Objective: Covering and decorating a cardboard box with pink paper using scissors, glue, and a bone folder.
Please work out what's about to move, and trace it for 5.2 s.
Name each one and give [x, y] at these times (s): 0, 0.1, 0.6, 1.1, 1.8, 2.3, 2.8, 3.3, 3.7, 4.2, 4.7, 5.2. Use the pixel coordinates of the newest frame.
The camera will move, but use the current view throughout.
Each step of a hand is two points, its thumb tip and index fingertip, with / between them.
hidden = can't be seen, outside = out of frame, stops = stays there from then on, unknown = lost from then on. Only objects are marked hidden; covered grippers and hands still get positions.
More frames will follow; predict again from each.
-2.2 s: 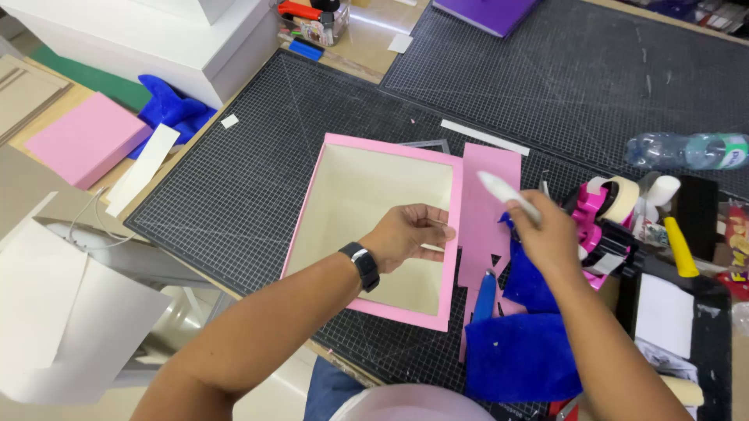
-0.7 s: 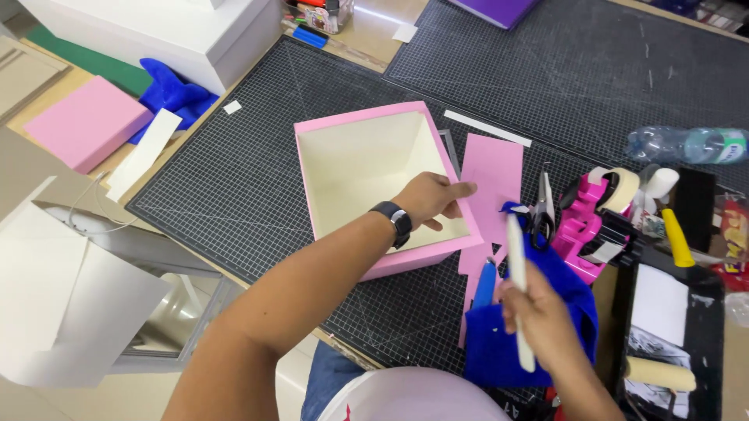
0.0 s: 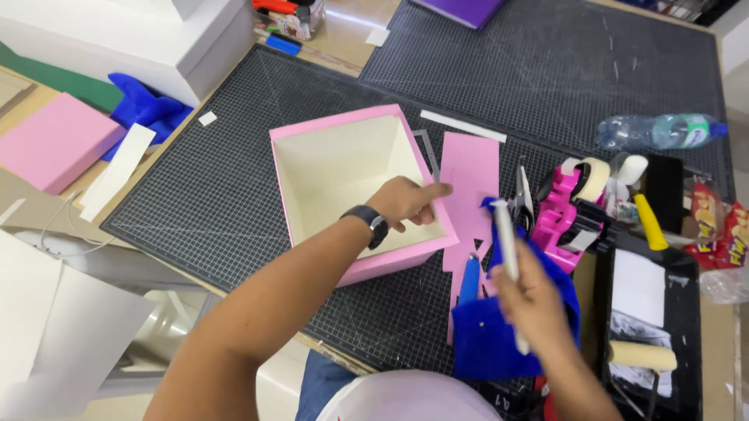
pink paper-covered box: [358, 191] [356, 193] [319, 169] [340, 182] [351, 182] stops
white bone folder: [511, 275] [538, 273] [544, 296] [547, 311] stops
black-handled scissors: hidden hidden hidden [543, 389] hidden hidden hidden outside [480, 300] [458, 271] [461, 270] [469, 270]
left hand: [450, 186]/[432, 220] [453, 192]/[430, 194] [305, 155]/[310, 142] [369, 223]/[362, 214] [398, 219]/[391, 206] [413, 212]/[410, 200] [414, 212]/[413, 200] [410, 214]/[406, 201] stops
right hand: [496, 272]/[506, 233] [521, 274]/[537, 240] [542, 296]/[554, 268] [538, 410]/[547, 416] [543, 394]/[551, 398] [548, 391]/[553, 404] [539, 389]/[554, 399] outside [471, 323]/[480, 331] [453, 287]/[455, 304] [458, 284]/[460, 306] [460, 289]/[465, 304]

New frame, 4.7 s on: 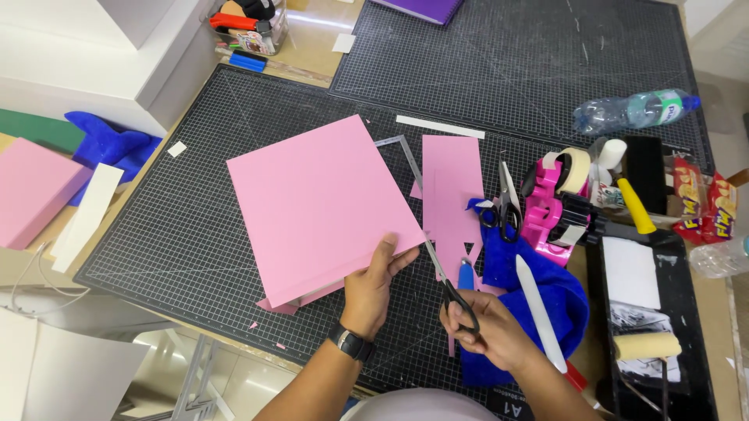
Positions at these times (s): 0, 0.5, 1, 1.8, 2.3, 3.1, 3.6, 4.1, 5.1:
black-handled scissors: [449, 289] [458, 287] [467, 217] [474, 225] [448, 283] [441, 288] [444, 282] [448, 281] [481, 214]
left hand: [392, 237]/[391, 221] [392, 236]/[386, 219] [396, 238]/[382, 226] [396, 235]/[387, 226] [411, 244]/[416, 217] [398, 232]/[394, 218] [401, 232]/[409, 224] [402, 231]/[412, 225] [417, 243]/[417, 219]
right hand: [448, 305]/[453, 326] [451, 307]/[458, 323] [430, 235]/[463, 226] [433, 240]/[462, 227] [434, 306]/[445, 285] [432, 309]/[432, 321] [438, 302]/[442, 320] [443, 300]/[453, 318] [434, 225]/[460, 219]

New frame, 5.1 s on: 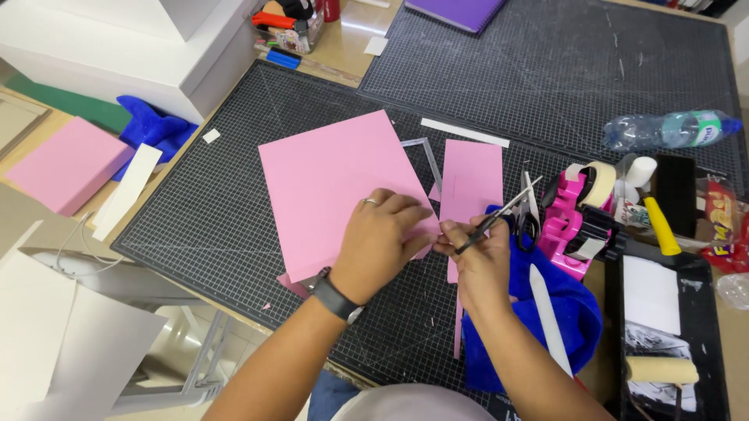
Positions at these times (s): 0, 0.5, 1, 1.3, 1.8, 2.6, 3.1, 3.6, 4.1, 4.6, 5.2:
pink paper-covered box: [344, 199] [342, 198] [345, 194] [340, 205] [335, 210] [334, 209] [332, 210] [335, 208] [338, 204] [331, 209] [343, 204]
black-handled scissors: [494, 216] [511, 233] [440, 304] [387, 324] [370, 331] [367, 334] [377, 336] [385, 256] [417, 244] [502, 250] [442, 299]
left hand: [429, 238]/[431, 216] [431, 222]/[430, 217] [356, 273]/[352, 233] [317, 285]/[323, 266] [320, 295]/[323, 276] [321, 300]/[323, 275] [317, 300]/[321, 276] [317, 295]/[316, 291] [351, 274]/[342, 256] [316, 279]/[303, 253] [415, 240]/[418, 237]
right hand: [447, 224]/[473, 220] [463, 238]/[487, 232] [428, 335]/[430, 324] [378, 353]/[392, 353] [365, 359]/[379, 363] [362, 361]/[375, 370] [373, 370]/[409, 361] [356, 293]/[358, 269] [391, 277]/[387, 250] [471, 275]/[471, 275] [430, 317]/[428, 327]

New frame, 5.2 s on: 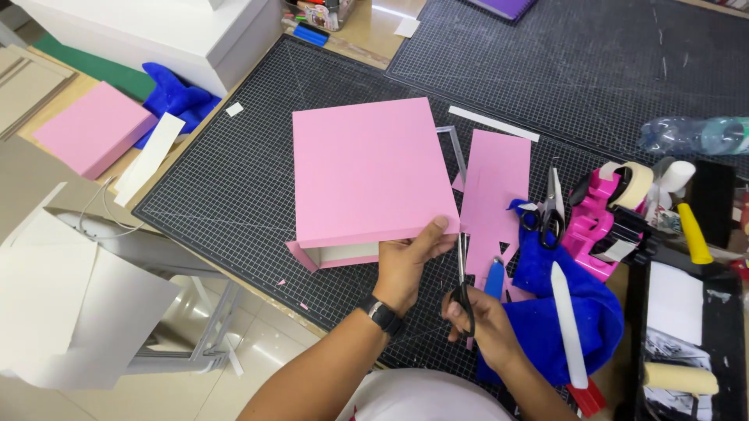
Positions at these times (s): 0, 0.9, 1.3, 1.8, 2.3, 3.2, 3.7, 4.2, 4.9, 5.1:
black-handled scissors: [462, 287] [464, 282] [478, 279] [520, 260] [482, 283] [465, 282] [468, 279] [481, 279] [502, 234] [495, 235]
right hand: [449, 303]/[445, 314] [451, 299]/[455, 321] [459, 295]/[463, 316] [477, 273]/[475, 271] [454, 303]/[458, 302] [447, 299]/[447, 311] [449, 296]/[455, 313] [460, 295]/[459, 305] [466, 235]/[513, 222] [454, 234]/[503, 221]

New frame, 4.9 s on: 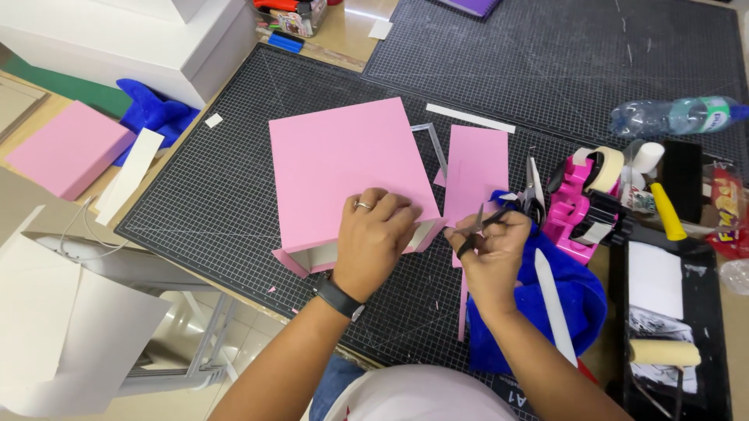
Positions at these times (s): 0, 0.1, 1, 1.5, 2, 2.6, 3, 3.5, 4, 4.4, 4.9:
pink paper-covered box: [350, 185] [351, 186] [339, 187] [333, 253] [391, 252] [382, 239] [438, 222] [438, 222] [438, 222] [438, 222] [398, 249]
black-handled scissors: [480, 228] [472, 230] [508, 240] [501, 296] [504, 301] [513, 302] stops
thin brown glue brush: [680, 395] [680, 395] [680, 395] [680, 395] [680, 395] outside outside outside [704, 293] [723, 321] [737, 333]
left hand: [420, 221]/[418, 214] [423, 220]/[419, 217] [342, 227]/[353, 209] [369, 185]/[386, 194] [479, 231]/[476, 224] [497, 226]/[473, 223] [580, 308]/[597, 293] unknown
right hand: [448, 232]/[492, 216] [436, 231]/[482, 216] [491, 257]/[534, 239] [505, 321]/[526, 298] [509, 322]/[509, 322] [679, 379]/[691, 377] [675, 400]/[682, 397] [718, 348]/[717, 333] [651, 288]/[650, 296] [671, 316]/[662, 320] [691, 327]/[685, 326]

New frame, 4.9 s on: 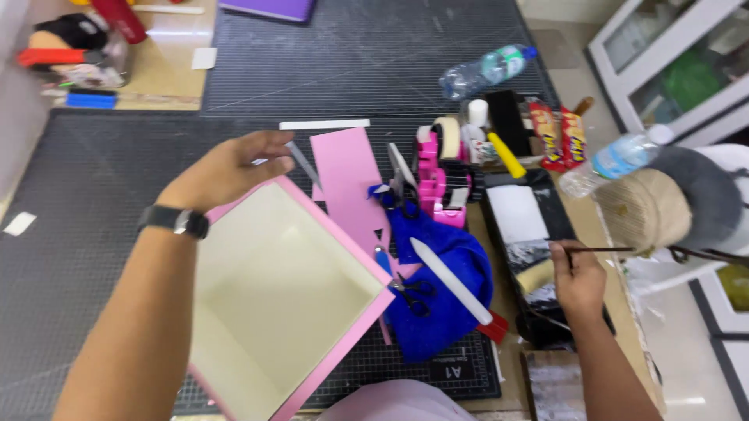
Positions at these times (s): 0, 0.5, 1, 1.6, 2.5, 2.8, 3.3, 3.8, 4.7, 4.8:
thin brown glue brush: [579, 249] [573, 244] [317, 195] [271, 214] [305, 254] [336, 236] [295, 241] [330, 216] [353, 232] [375, 208]
left hand: [288, 166]/[292, 139] [283, 178]/[292, 149] [253, 147]/[273, 146] [235, 127]/[273, 147] stops
right hand: [556, 248]/[554, 247] [556, 244]/[555, 245] [340, 179]/[337, 181] [314, 199]/[314, 207] [345, 229]/[343, 230] [372, 224]/[372, 239] [342, 220]/[340, 231] [365, 220]/[365, 240] [377, 226]/[374, 246] [396, 219]/[392, 243]

